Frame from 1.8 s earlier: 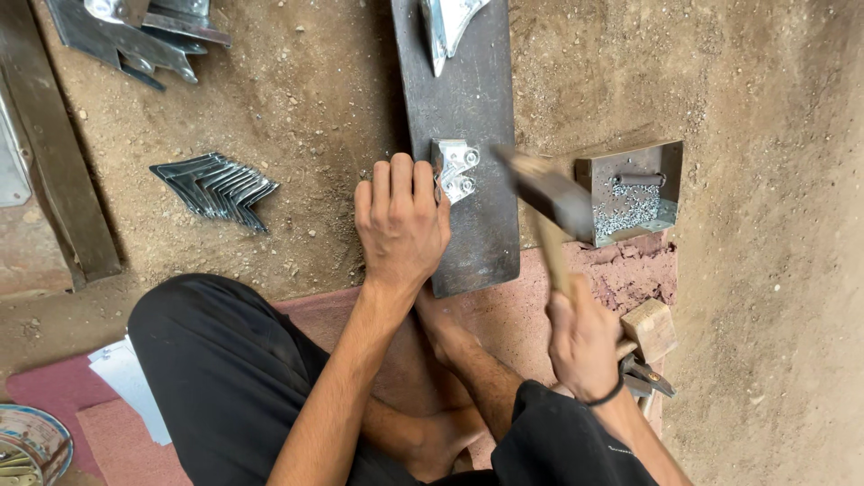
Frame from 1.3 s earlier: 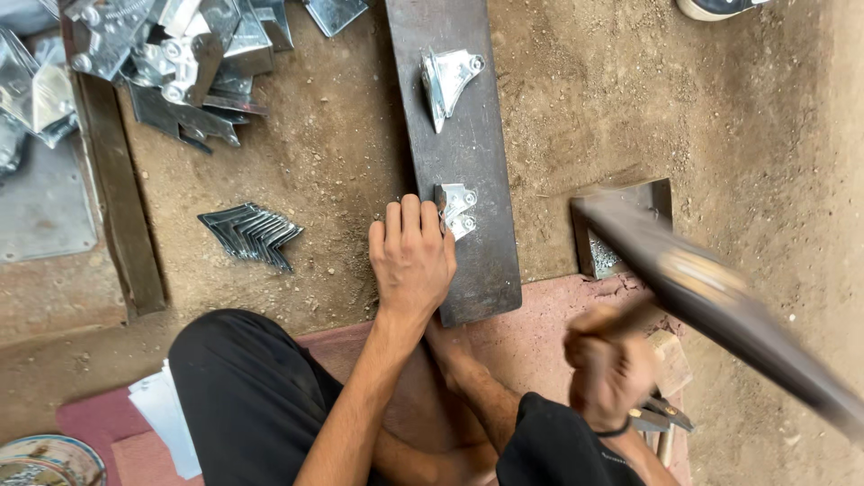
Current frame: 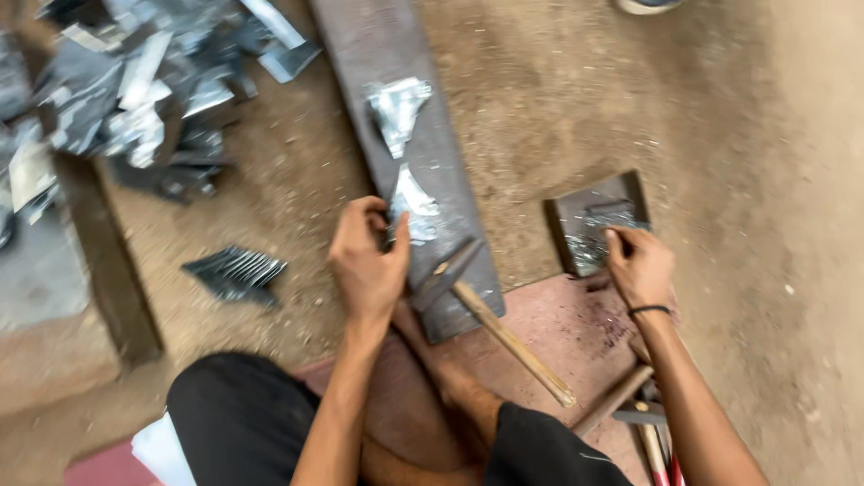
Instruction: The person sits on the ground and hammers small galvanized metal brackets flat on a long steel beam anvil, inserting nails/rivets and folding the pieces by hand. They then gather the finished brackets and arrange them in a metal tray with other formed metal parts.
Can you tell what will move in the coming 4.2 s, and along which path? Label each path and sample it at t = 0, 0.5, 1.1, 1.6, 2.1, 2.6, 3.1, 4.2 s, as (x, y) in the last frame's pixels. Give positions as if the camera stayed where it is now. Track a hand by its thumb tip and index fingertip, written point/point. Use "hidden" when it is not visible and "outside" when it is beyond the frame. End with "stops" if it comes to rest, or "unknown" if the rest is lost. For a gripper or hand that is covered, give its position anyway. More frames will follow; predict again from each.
wooden-handled hammer: (482, 311) (482, 311) (479, 302) (505, 264) (553, 291) (487, 258) (486, 315) (486, 315)
left hand: (402, 217)/(384, 210) (402, 200)/(381, 209) (409, 198)/(397, 205) (415, 203)/(400, 206) (410, 219)/(402, 203) (412, 220)/(401, 203) (413, 205)/(401, 206) (410, 205)/(399, 210)
right hand: (606, 233)/(608, 229) (454, 233)/(452, 220) (504, 336)/(518, 316) (540, 322)/(534, 332) (553, 328)/(554, 317) (523, 309)/(525, 315) (579, 250)/(589, 239) (567, 226)/(571, 218)

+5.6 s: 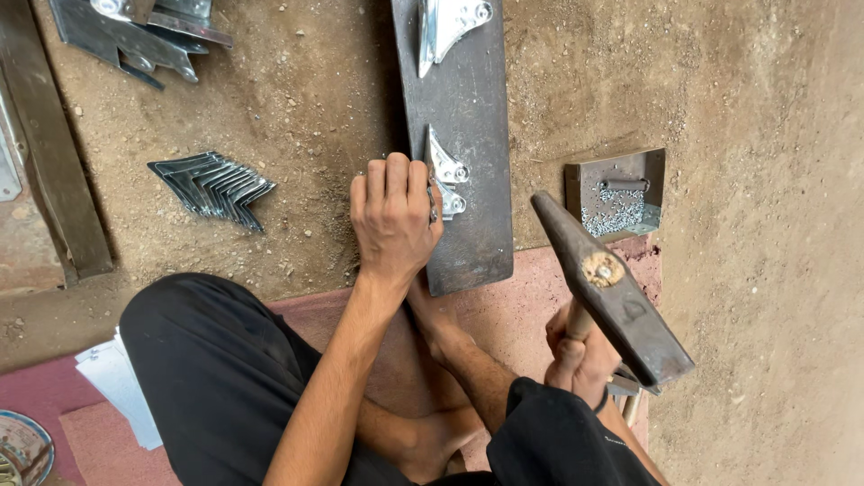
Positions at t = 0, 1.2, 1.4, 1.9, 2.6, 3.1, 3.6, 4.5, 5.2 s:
wooden-handled hammer: (597, 290) (507, 265) (505, 265) (509, 254) (488, 271) stops
galvanized metal corner bracket: (445, 175) (446, 167) (448, 158) (109, 140) hidden hidden hidden hidden hidden
galvanized metal corner bracket: hidden hidden hidden hidden hidden hidden (456, 96) (505, 82) (475, 86)
stacked galvanized metal bracket pieces: (448, 24) (448, 24) (448, 24) (448, 24) (448, 24) (445, 15) (443, 40) (456, 43) (437, 23)
left hand: (430, 179)/(419, 180) (446, 183)/(414, 189) (442, 157)/(423, 166) (108, 148)/(96, 115) (333, 86)/(307, 55) (467, 11)/outside (461, 104)/(448, 72) (467, 63)/(450, 30) (461, 117)/(442, 115)
right hand: (566, 314)/(548, 313) (508, 299)/(497, 311) (472, 279)/(471, 285) (372, 212)/(402, 215) (533, 214)/(523, 219) (524, 134)/(515, 127) (467, 85)/(462, 85) (532, 71)/(535, 66) (543, 105)/(556, 129)

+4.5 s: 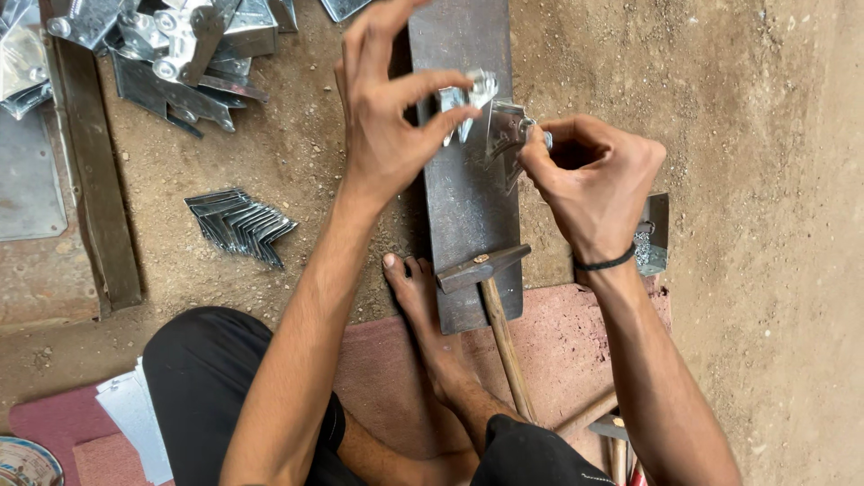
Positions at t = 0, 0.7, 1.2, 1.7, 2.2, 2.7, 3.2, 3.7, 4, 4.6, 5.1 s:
wooden-handled hammer: (495, 313) (495, 313) (495, 313) (495, 313) (495, 313) (495, 313) (547, 286) (525, 256) (669, 338) (515, 298) (518, 309)
galvanized metal corner bracket: (510, 138) (483, 139) (471, 202) (457, 191) (449, 192) (468, 189) stops
stacked galvanized metal bracket pieces: (466, 101) (448, 85) stops
left hand: (476, 120)/(460, 92) (470, 166)/(452, 165) (480, 213)/(447, 202) (441, 200)/(423, 201) (435, 193)/(420, 202) (454, 190)/(438, 198) (452, 212)/(438, 204) (454, 200)/(439, 204) (452, 197)/(440, 201) (449, 201)/(438, 202) (453, 214)/(438, 204)
right hand: (535, 129)/(538, 124) (546, 159)/(559, 181) (501, 157)/(511, 183) (597, 272)/(605, 266) (546, 221)/(549, 209) (492, 309)/(517, 293) (559, 345)/(550, 353) (554, 339)/(551, 345) (596, 374)/(588, 366) (549, 330)/(535, 346) (596, 269)/(603, 268)

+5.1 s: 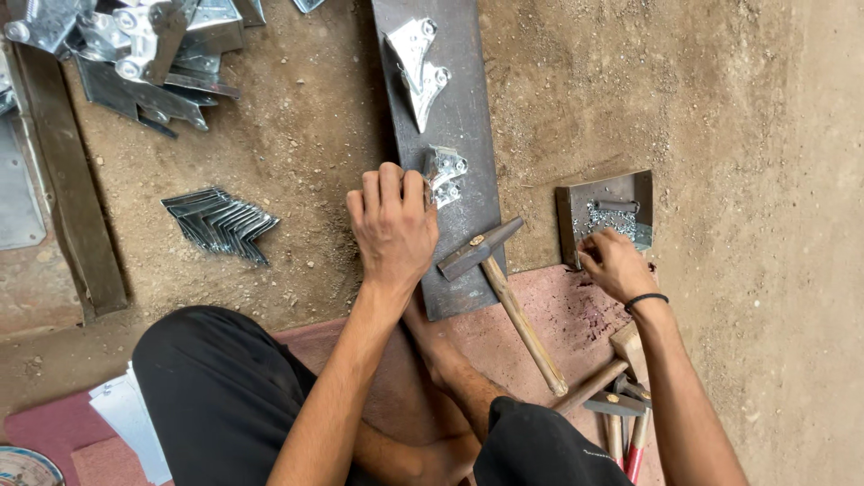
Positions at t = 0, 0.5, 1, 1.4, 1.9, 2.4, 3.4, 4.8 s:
wooden-handled hammer: (502, 290) (502, 290) (502, 289) (520, 258) (517, 236) (534, 262) (492, 281) (492, 281)
galvanized metal corner bracket: (444, 175) (421, 200) (438, 209) (443, 209) (443, 209) (442, 208) (413, 211) (443, 177)
left hand: (433, 200)/(417, 191) (411, 205)/(403, 212) (426, 216)/(412, 221) (429, 224)/(411, 224) (432, 230)/(413, 221) (428, 224)/(412, 220) (399, 205)/(390, 193) (431, 170)/(418, 175)
right hand: (583, 248)/(590, 247) (503, 212)/(514, 211) (512, 330)/(533, 313) (549, 327)/(536, 340) (550, 322)/(538, 336) (550, 328)/(546, 330) (576, 255)/(574, 252) (491, 307)/(516, 282)

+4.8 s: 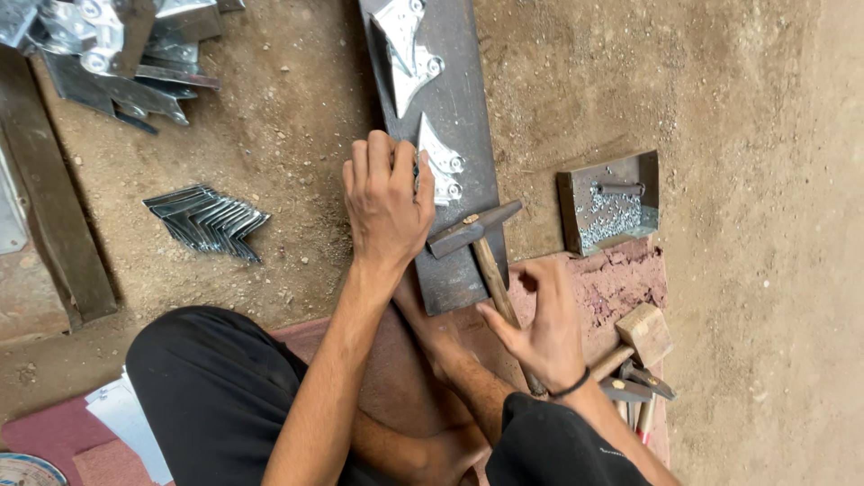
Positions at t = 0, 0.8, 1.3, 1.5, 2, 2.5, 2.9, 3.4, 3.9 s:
wooden-handled hammer: (490, 273) (604, 279) (503, 232) (601, 268) (519, 243) (518, 239) (766, 408) (497, 285) (497, 285)
left hand: (425, 158)/(411, 163) (427, 176)/(416, 163) (431, 179)/(417, 162) (427, 180)/(417, 161) (428, 185)/(417, 162) (427, 178)/(417, 164) (429, 173)/(416, 165) stops
right hand: (491, 300)/(517, 273) (564, 320)/(551, 324) (543, 312)/(539, 324) (571, 323)/(555, 325) (547, 312)/(541, 320) (545, 312)/(541, 316) (610, 351)/(610, 331) (543, 279)/(530, 295) (593, 229)/(602, 228)

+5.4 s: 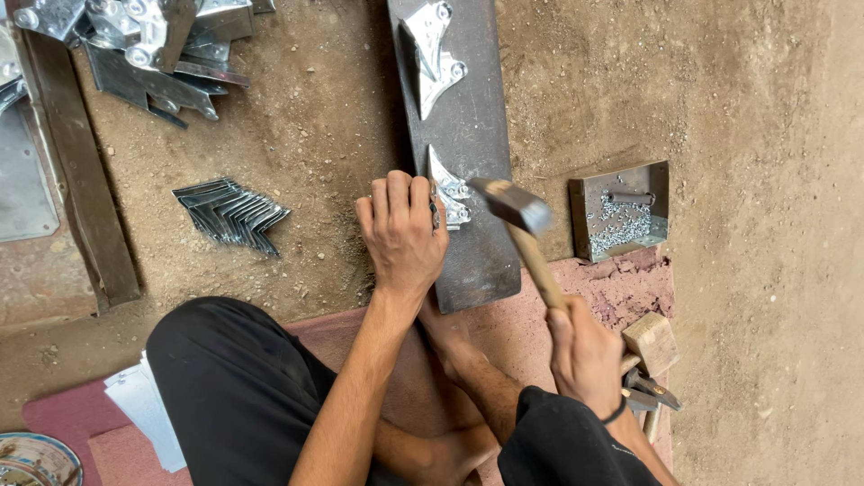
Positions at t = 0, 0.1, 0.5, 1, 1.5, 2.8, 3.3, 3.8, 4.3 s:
wooden-handled hammer: (527, 246) (623, 307) (595, 273) (595, 256) (513, 288) (493, 270) stops
galvanized metal corner bracket: (447, 190) (449, 191) (453, 187) (462, 179) (462, 180) hidden hidden hidden hidden
stacked galvanized metal bracket pieces: (433, 57) (433, 57) (433, 57) (433, 57) (433, 57) (433, 57) (438, 54) (432, 164) (426, 168)
left hand: (437, 195)/(426, 195) (437, 196)/(426, 197) (439, 199)/(430, 189) (448, 203)/(438, 183) (453, 203)/(436, 205) (264, 137)/(243, 122) (423, 55)/(407, 14) (414, 164)/(404, 156) (415, 173)/(402, 184)
right hand: (563, 315)/(555, 317) (591, 335)/(570, 322) (572, 311)/(572, 307) (553, 299)/(550, 302) (526, 335)/(517, 355) (523, 276)/(526, 275) (532, 157)/(530, 152) (594, 246)/(602, 237) (608, 208)/(613, 206)

